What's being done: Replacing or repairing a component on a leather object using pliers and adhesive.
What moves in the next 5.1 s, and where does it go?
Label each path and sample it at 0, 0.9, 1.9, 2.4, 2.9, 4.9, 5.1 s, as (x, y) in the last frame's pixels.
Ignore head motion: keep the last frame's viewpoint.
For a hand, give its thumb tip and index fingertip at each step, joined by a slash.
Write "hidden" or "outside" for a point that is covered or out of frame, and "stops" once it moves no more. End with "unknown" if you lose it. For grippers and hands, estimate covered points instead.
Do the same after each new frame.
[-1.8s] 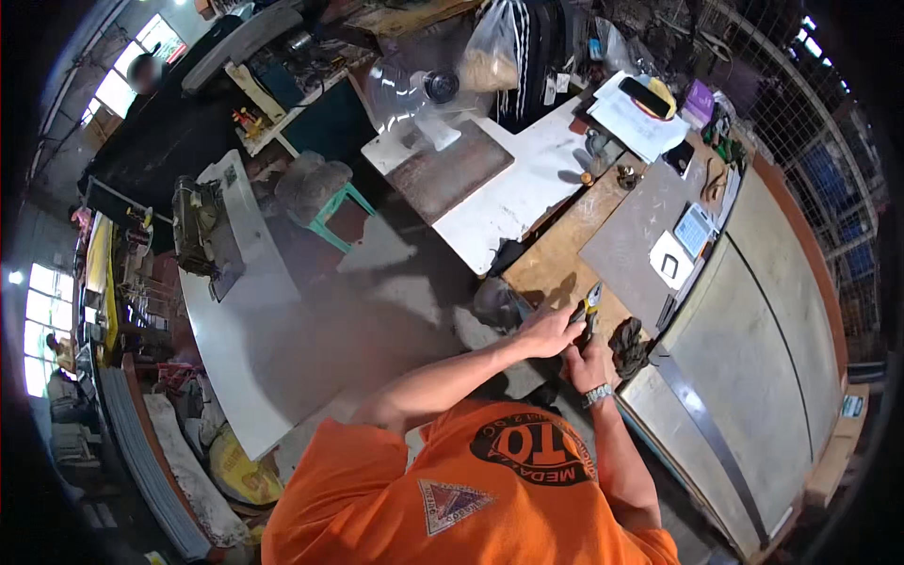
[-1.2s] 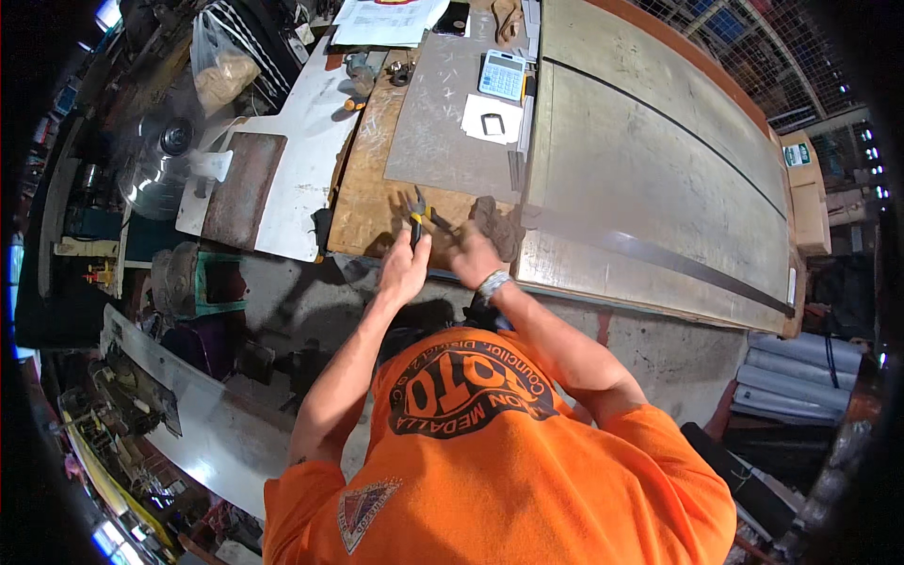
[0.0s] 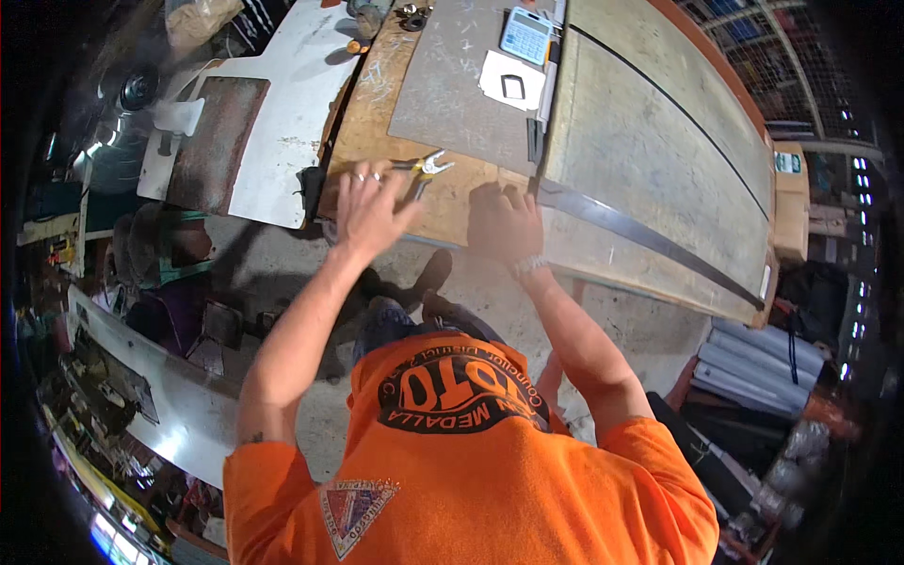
pliers with black and yellow handles: (422, 168) (404, 179) (412, 180) stops
dark crumpled rag: (489, 206) (429, 190) (480, 189) hidden hidden hidden hidden
squeeze bottle with red nozzle: (63, 265) (63, 265) (63, 265) (63, 265) (63, 265) (93, 282) (107, 304)
left hand: (414, 201)/(399, 183) (387, 214)/(383, 205) (321, 251)/(294, 229) (183, 354)/(173, 361) (144, 349)/(138, 359) (142, 338)/(134, 347) (149, 336)/(147, 346)
right hand: (486, 207)/(493, 187) (441, 191)/(430, 181) (495, 186)/(510, 143) (209, 292)/(193, 268) (92, 305)/(94, 288) (105, 290)/(103, 276) (123, 310)/(119, 290)

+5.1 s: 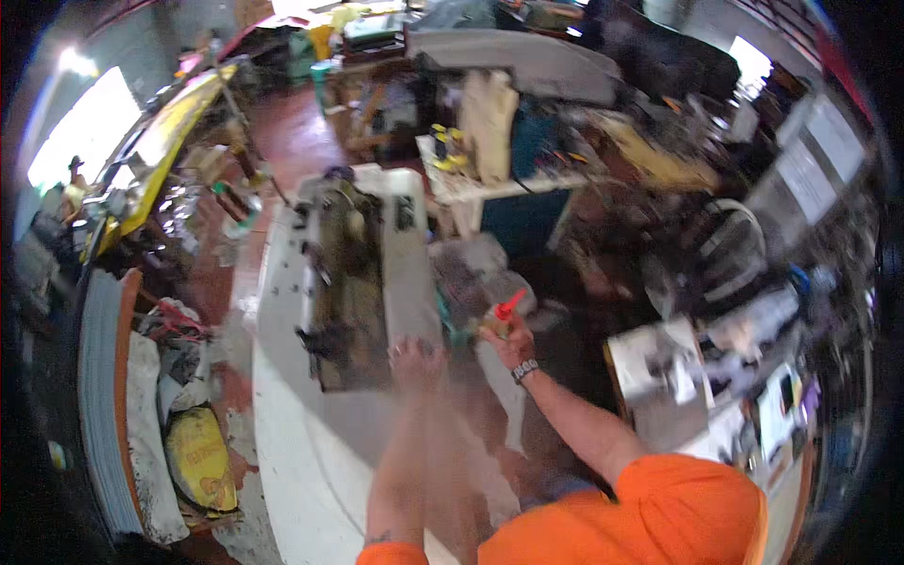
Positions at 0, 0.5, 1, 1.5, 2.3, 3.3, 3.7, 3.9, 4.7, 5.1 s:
squeeze bottle with red nozzle: (499, 319) (630, 553) outside outside outside outside outside outside outside outside
left hand: (434, 355)/(415, 347) (549, 491)/(544, 476) (659, 549)/(667, 538) (656, 547)/(663, 540) (655, 547)/(660, 538) (656, 545)/(660, 534) (656, 546)/(660, 535) (655, 547)/(659, 536) (629, 549)/(634, 537) (559, 545)/(553, 533)
right hand: (478, 330)/(490, 312) (590, 550)/(610, 526) outside outside outside outside outside outside outside outside/(634, 555)

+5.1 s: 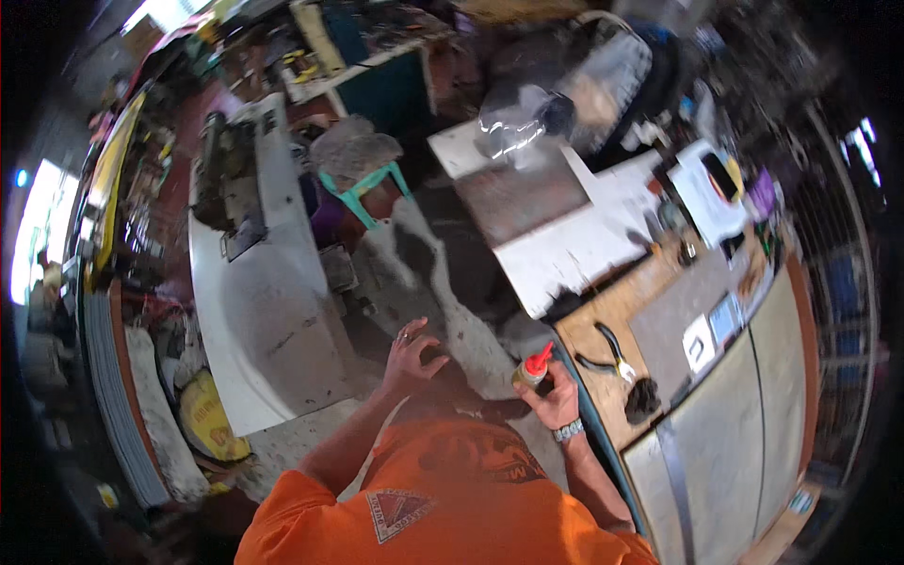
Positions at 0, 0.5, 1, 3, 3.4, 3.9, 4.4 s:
squeeze bottle with red nozzle: (531, 373) (382, 240) (319, 82) hidden hidden hidden hidden
left hand: (443, 360)/(431, 345) (312, 257)/(301, 255) (305, 229)/(292, 232) (420, 338)/(417, 329) (562, 365)/(560, 355) (586, 357)/(590, 345) (582, 364)/(586, 353)
right hand: (518, 388)/(535, 369) (373, 257)/(384, 233) (308, 93)/(316, 83) (426, 379)/(433, 359) (558, 418)/(563, 407) (586, 395)/(587, 395) (582, 392)/(595, 398)

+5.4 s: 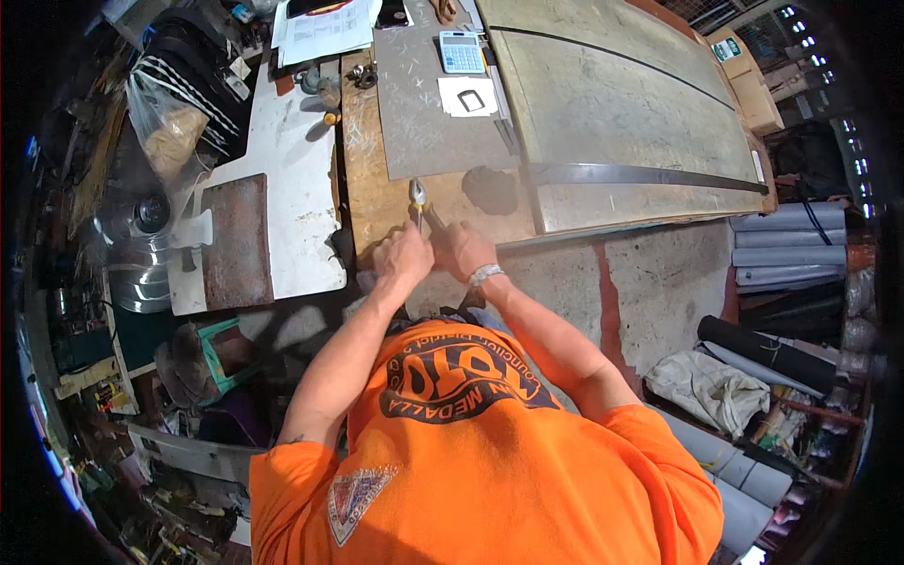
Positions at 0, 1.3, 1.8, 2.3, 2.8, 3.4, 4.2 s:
pliers with black and yellow handles: (418, 208) (402, 214) (400, 212) (406, 182) (415, 149) (417, 145) (415, 192)
left hand: (425, 241)/(405, 233) (409, 253)/(394, 255) (408, 240)/(390, 231) (420, 216)/(424, 211) (427, 191)/(432, 179) (421, 188)/(423, 182) (425, 231)/(427, 231)
right hand: (440, 244)/(456, 230) (440, 248)/(453, 233) (429, 241)/(438, 224) (453, 204)/(453, 181) (464, 175)/(468, 142) (438, 190)/(443, 184) (447, 224)/(455, 210)

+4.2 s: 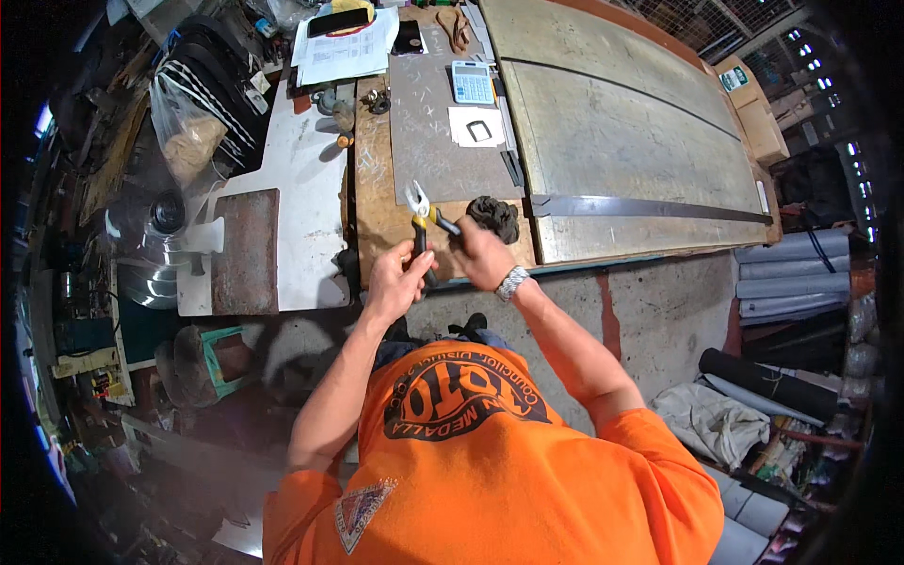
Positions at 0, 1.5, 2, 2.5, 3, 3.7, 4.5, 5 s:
pliers with black and yellow handles: (422, 216) (420, 233) (421, 239) (424, 243) (431, 234) (423, 240) stops
left hand: (428, 254)/(432, 254) (422, 267)/(420, 275) (420, 268)/(419, 274) (426, 271)/(425, 278) (426, 265)/(426, 268) (421, 272)/(420, 279) stops
right hand: (451, 248)/(460, 235) (436, 270)/(447, 261) (429, 289)/(434, 283) (453, 275)/(463, 262) (432, 291)/(439, 288) (442, 284)/(450, 280) (435, 285)/(439, 283) (450, 261)/(462, 256)

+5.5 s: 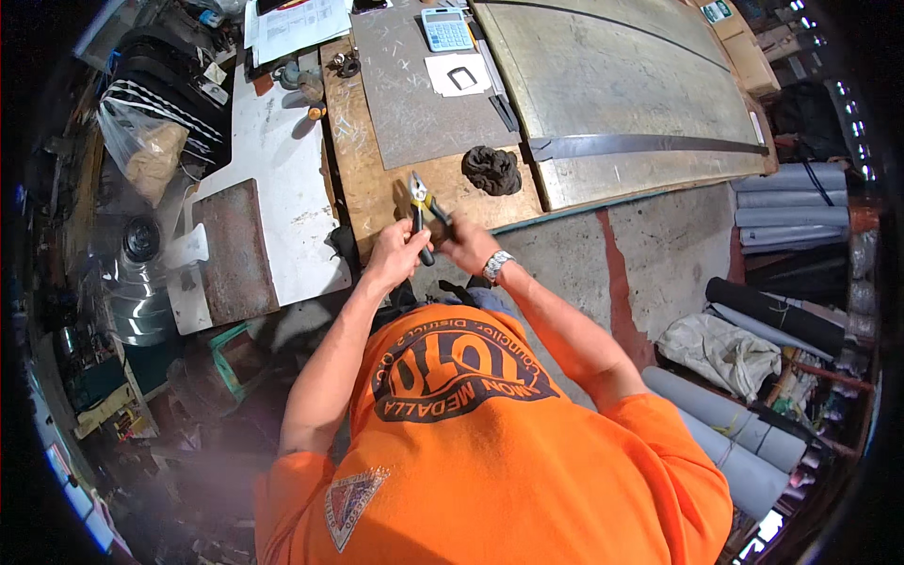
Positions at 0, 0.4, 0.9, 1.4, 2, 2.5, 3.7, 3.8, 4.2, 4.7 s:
pliers with black and yellow handles: (421, 202) (421, 207) (425, 208) (430, 206) (433, 210) (428, 207) (434, 201) (435, 199) (439, 199) (448, 199)
left hand: (428, 232)/(425, 240) (428, 239)/(424, 247) (429, 243)/(424, 249) (436, 246)/(433, 252) (437, 245)/(434, 251) (437, 242)/(437, 246) (440, 238)/(439, 238) (439, 237)/(438, 238) (446, 237)/(443, 238) (450, 239)/(450, 240)
right hand: (441, 238)/(451, 229) (449, 236)/(459, 225) (436, 256)/(441, 251) (455, 241)/(462, 231) (450, 249)/(459, 243) (459, 241)/(467, 233) (461, 232)/(471, 219) (450, 243)/(457, 229) (476, 223)/(482, 213) (479, 223)/(486, 211)

